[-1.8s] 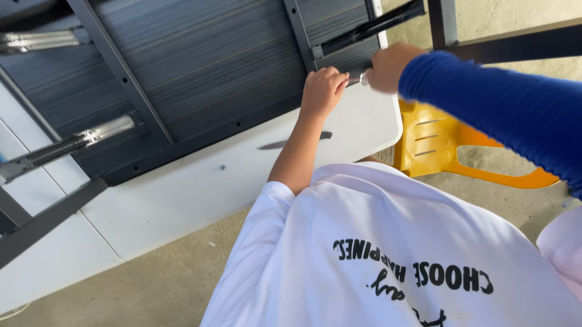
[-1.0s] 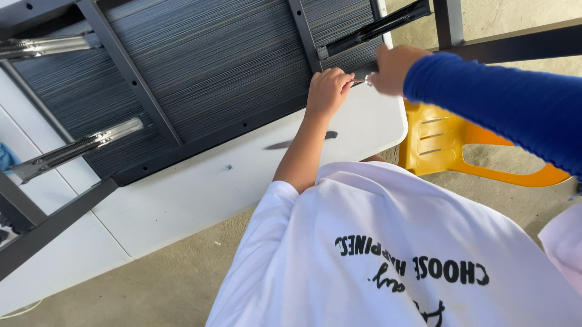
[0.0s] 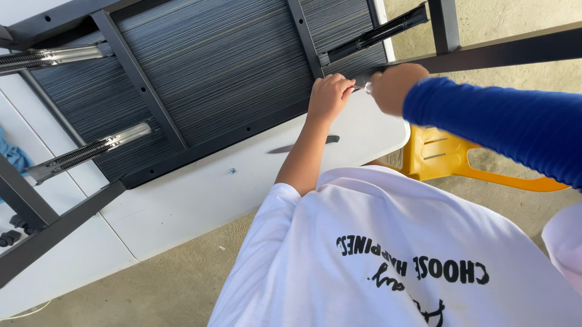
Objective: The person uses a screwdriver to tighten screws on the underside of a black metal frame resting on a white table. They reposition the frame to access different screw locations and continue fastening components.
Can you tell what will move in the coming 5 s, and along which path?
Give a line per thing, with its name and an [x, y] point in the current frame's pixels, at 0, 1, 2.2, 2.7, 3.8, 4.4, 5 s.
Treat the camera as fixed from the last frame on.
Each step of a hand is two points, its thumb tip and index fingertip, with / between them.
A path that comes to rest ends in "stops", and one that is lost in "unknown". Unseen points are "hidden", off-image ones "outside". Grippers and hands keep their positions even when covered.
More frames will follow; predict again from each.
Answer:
screwdriver with clear and black handle: [366, 87] [358, 90] [365, 84] [368, 85] [360, 80] [388, 98] [397, 168]
left hand: [352, 88]/[352, 84] [348, 94]/[344, 85] [351, 94]/[347, 79] [352, 86]/[351, 73] [354, 83]/[353, 69] [267, 159]/[254, 156] [249, 159]/[247, 154]
right hand: [376, 91]/[388, 87] [384, 98]/[388, 85] [366, 82]/[393, 92] [374, 88]/[394, 88] [385, 85]/[386, 71] [396, 103]/[411, 100] [412, 176]/[419, 164]

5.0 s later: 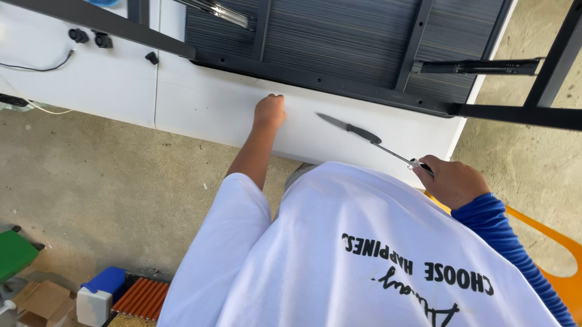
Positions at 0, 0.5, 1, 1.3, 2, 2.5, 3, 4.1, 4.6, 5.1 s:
screwdriver with clear and black handle: [406, 161] [412, 153] [433, 133] [438, 134] [323, 140] [325, 157] [402, 135] [406, 92] [368, 70] [333, 51]
small dark screws: hidden hidden [318, 81] [317, 105] [218, 144] [209, 158] [296, 135] hidden hidden [309, 81]
left hand: [278, 109]/[279, 105] [286, 107]/[283, 106] [315, 81]/[318, 80] [311, 98]/[314, 98] [205, 136]/[217, 136] [183, 158]/[203, 129] [252, 133]/[288, 100] [327, 123]/[330, 116] [318, 87]/[318, 82] [305, 126]/[293, 119]
right hand: [416, 169]/[424, 168] [425, 162]/[426, 155] [451, 142]/[449, 132] [453, 139]/[451, 130] [339, 147]/[342, 138] [339, 163]/[343, 154] [422, 138]/[420, 131] [422, 93]/[422, 98] [386, 80]/[385, 65] [372, 75]/[361, 54]

